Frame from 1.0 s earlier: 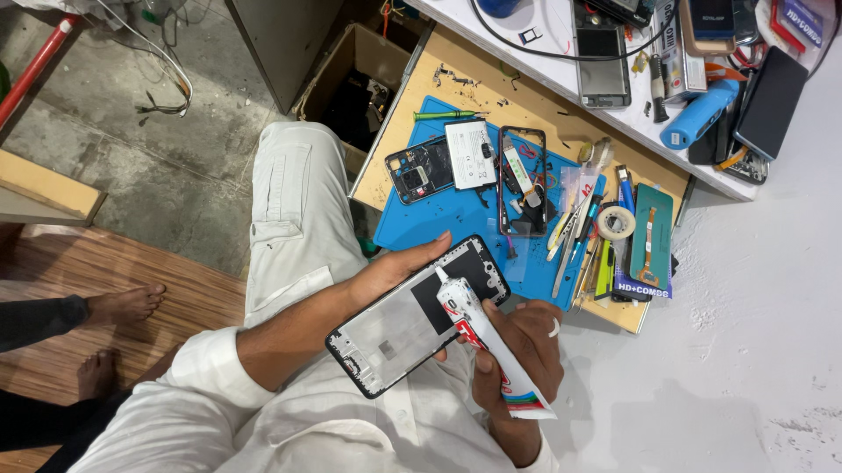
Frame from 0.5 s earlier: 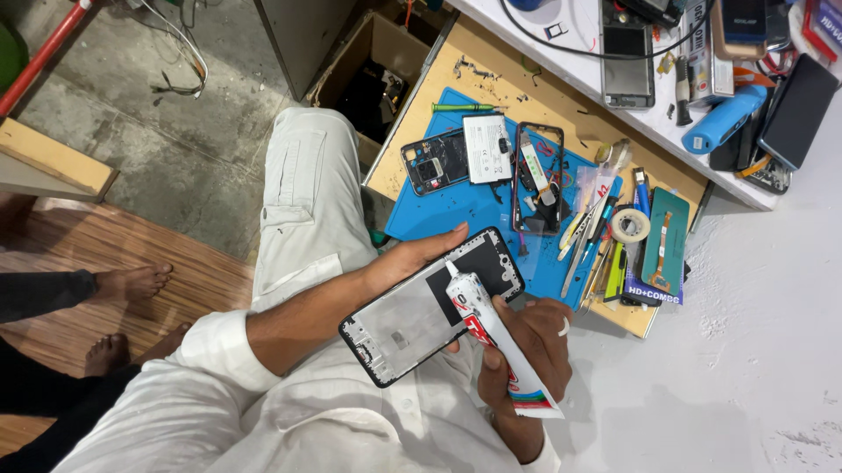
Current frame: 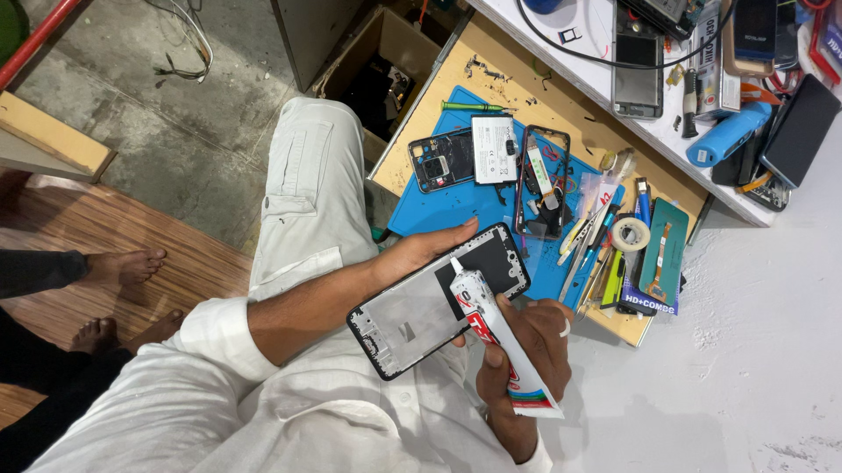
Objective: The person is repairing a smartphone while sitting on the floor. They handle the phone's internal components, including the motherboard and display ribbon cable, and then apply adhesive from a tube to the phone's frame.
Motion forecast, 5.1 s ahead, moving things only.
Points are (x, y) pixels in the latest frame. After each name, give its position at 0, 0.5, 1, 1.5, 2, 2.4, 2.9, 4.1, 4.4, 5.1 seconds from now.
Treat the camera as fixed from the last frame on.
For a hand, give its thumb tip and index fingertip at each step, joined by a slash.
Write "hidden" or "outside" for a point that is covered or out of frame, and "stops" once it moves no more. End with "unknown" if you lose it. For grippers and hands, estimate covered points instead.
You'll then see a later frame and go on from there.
black and silver phone frame: (438, 301) (437, 298) (437, 296) (436, 296) (442, 290) (444, 292) (449, 290) (451, 283) (442, 227) (416, 127)
white and red adhesive tube: (504, 340) (491, 343) (479, 346) (473, 348) (469, 351) (466, 354) (450, 363) (440, 373) (483, 368) (504, 341)
left hand: (470, 222)/(504, 277) (470, 217)/(498, 259) (467, 219)/(493, 249) (466, 215)/(494, 245) (472, 212)/(502, 248) (473, 211)/(505, 248) (475, 211)/(511, 251) (473, 204)/(512, 254) (427, 145)/(497, 177) (311, 126)/(430, 61)
right hand: (489, 341)/(502, 300) (476, 341)/(486, 303) (466, 347)/(479, 306) (457, 348)/(471, 305) (452, 357)/(465, 310) (450, 357)/(465, 311) (438, 371)/(451, 324) (427, 379)/(437, 331) (481, 386)/(481, 329) (504, 349)/(501, 293)

